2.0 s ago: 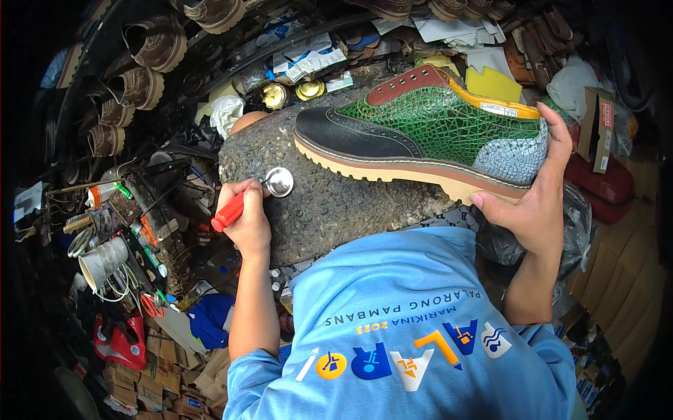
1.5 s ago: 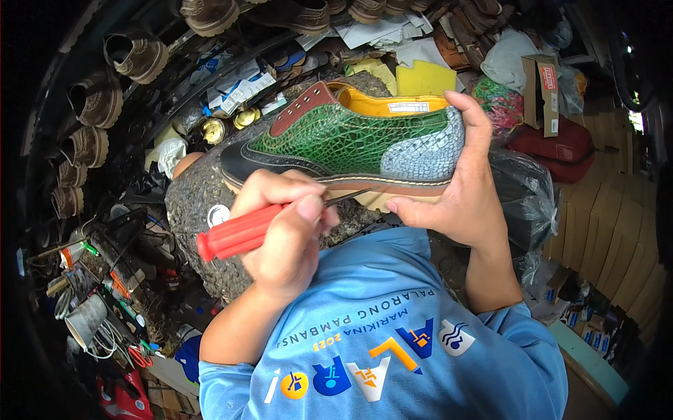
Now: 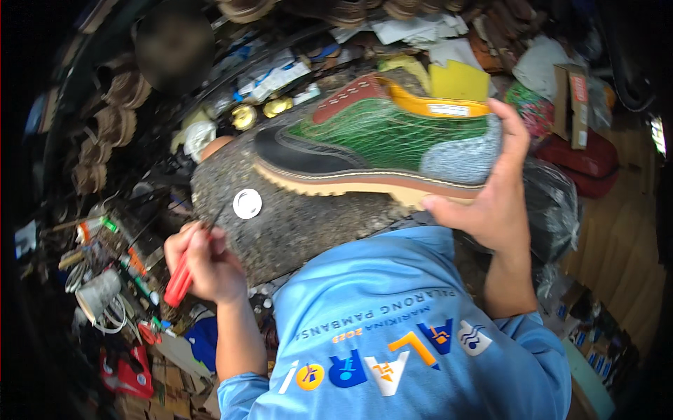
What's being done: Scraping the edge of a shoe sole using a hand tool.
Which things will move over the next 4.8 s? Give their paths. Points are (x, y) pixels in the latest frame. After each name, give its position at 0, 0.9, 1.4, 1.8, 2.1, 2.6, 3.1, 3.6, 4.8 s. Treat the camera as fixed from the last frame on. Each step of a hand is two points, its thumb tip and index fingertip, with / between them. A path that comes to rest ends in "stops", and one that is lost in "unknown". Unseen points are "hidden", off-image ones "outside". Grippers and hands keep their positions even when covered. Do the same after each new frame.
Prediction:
red-handled screwdriver: (189, 265) (305, 217) (335, 208) (341, 218) (340, 220) (329, 207) (332, 207) (338, 213) (374, 247)
left hand: (195, 234)/(200, 229) (341, 208)/(344, 192) (372, 194)/(374, 181) (377, 205)/(377, 190) (381, 204)/(373, 195) (365, 195)/(363, 183) (375, 192)/(373, 188) (380, 196)/(375, 188) (412, 214)/(405, 203)

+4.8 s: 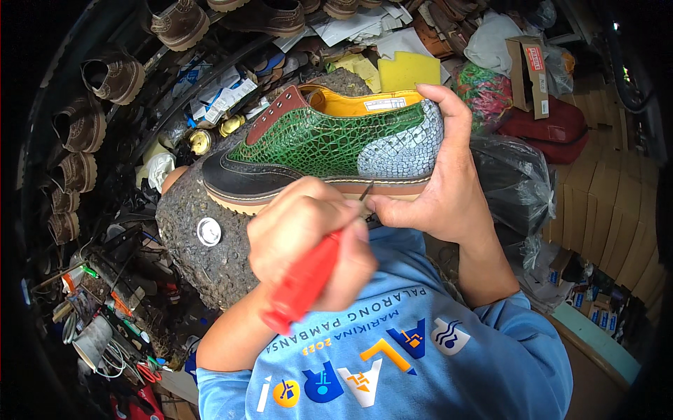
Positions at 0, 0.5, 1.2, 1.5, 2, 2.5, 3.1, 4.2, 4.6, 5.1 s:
red-handled screwdriver: (321, 264) (277, 228) (170, 269) (182, 259) (275, 216) (289, 213) (286, 224) (288, 229) (296, 234) (295, 237)
left hand: (355, 223)/(345, 214) (315, 205)/(315, 196) (179, 248)/(181, 248) (190, 238)/(193, 238) (316, 199)/(314, 189) (331, 190)/(329, 187) (326, 200)/(323, 194) (331, 210)/(325, 196) (337, 210)/(327, 201) (336, 213)/(323, 208)
right hand: (378, 194)/(428, 87) (378, 198)/(432, 90) (389, 183)/(433, 75) (393, 179)/(435, 77) (385, 192)/(432, 88) (383, 191)/(431, 88) (383, 192)/(430, 90) (379, 196)/(430, 92) stops

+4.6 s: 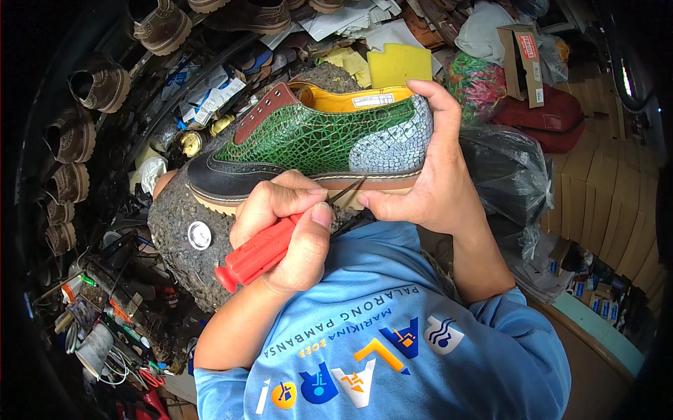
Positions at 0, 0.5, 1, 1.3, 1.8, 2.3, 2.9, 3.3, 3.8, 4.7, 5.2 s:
red-handled screwdriver: (280, 236) (280, 239) (281, 234) (269, 234) (271, 232) (251, 242) (273, 259) (285, 260) (233, 264) (176, 262) (248, 232)
left hand: (321, 210)/(310, 200) (320, 212)/(307, 208) (323, 210)/(309, 204) (310, 213)/(301, 201) (316, 208)/(306, 206) (294, 217)/(291, 208) (311, 231)/(301, 214) (321, 224)/(308, 218) (270, 250)/(262, 225) (182, 242)/(184, 243) (286, 213)/(284, 203)
right hand: (370, 192)/(417, 82) (369, 194)/(415, 85) (370, 195)/(415, 82) (369, 192)/(417, 83) (367, 195)/(416, 90) (365, 197)/(415, 89) (363, 195)/(414, 86) (362, 196)/(415, 84) (370, 197)/(418, 91) (389, 170)/(427, 74) (374, 196)/(421, 89)

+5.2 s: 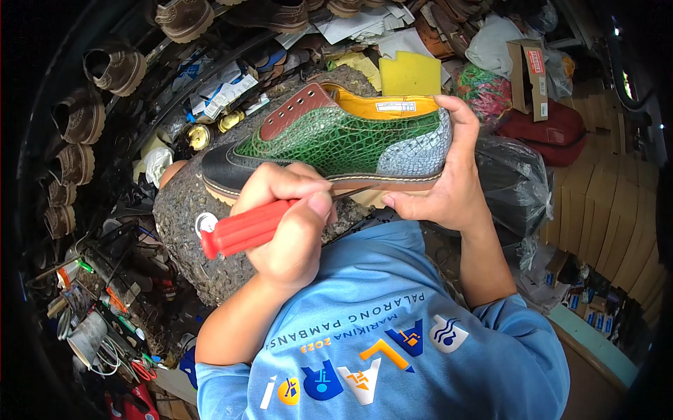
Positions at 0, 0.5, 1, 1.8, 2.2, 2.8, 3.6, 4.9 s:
green, black and blue leather shoe: (330, 145) (339, 146) (342, 144) (340, 138) (322, 132) (308, 136) (322, 142) (315, 136)
red-handled screwdriver: (271, 220) (298, 220) (295, 218) (210, 246) (157, 268) (163, 276) (316, 209) (326, 195)
left hand: (311, 203)/(309, 194) (341, 201)/(330, 199) (336, 198)/(328, 194) (224, 223)/(225, 211) (166, 244)/(168, 246) (172, 251)/(171, 248) (352, 184)/(342, 179) (359, 172)/(353, 168)
right hand: (390, 195)/(440, 97) (387, 196)/(439, 97) (385, 195)/(438, 99) (397, 185)/(442, 95) (402, 168)/(439, 89) (383, 174)/(419, 94) (375, 189)/(414, 103) (382, 158)/(396, 109)

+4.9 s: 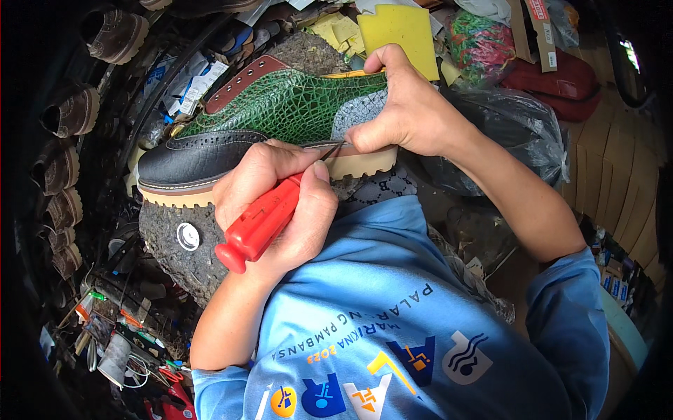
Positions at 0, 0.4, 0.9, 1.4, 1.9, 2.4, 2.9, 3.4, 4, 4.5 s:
red-handled screwdriver: (280, 205) (270, 206) (157, 283) (154, 311) (284, 218) (288, 216) (274, 211) (240, 242) (198, 285) (160, 273)
left hand: (318, 168)/(307, 166) (308, 175)/(298, 169) (163, 256)/(165, 257) (163, 270)/(160, 267) (316, 179)/(308, 175) (325, 173)/(316, 172) (315, 173)/(304, 169) unknown
right hand: (355, 138)/(370, 72) (353, 139)/(374, 72) (373, 128)/(384, 69) (357, 135)/(377, 68) (355, 144)/(374, 76) (356, 138)/(374, 73) (359, 136)/(374, 70) (358, 135)/(375, 69) (353, 141)/(375, 72) (365, 133)/(383, 72)

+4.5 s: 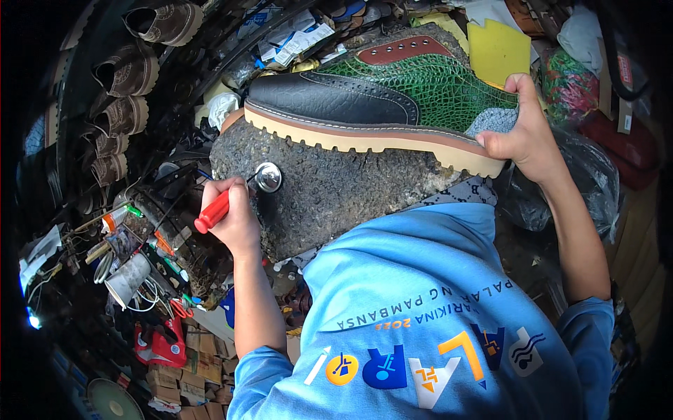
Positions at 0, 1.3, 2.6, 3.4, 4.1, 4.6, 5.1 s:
green, black and blue leather shoe: (387, 104) (398, 100) (399, 100) (396, 101) (404, 104) (406, 104) (408, 108)
red-handled screwdriver: (222, 204) (422, 189) (418, 187) (415, 181) (391, 183) (410, 180) (320, 225)
left hand: (235, 183)/(237, 184) (456, 162)/(454, 157) (456, 160)/(454, 154) (455, 157)/(450, 150) (435, 160)/(427, 150) (451, 159)/(448, 152) (364, 194)/(352, 171)
right hand: (481, 135)/(504, 88) (473, 143)/(497, 88) (472, 140)/(499, 87) (473, 140)/(501, 89) (487, 150)/(505, 78) (486, 150)/(503, 77) (487, 158)/(505, 88)

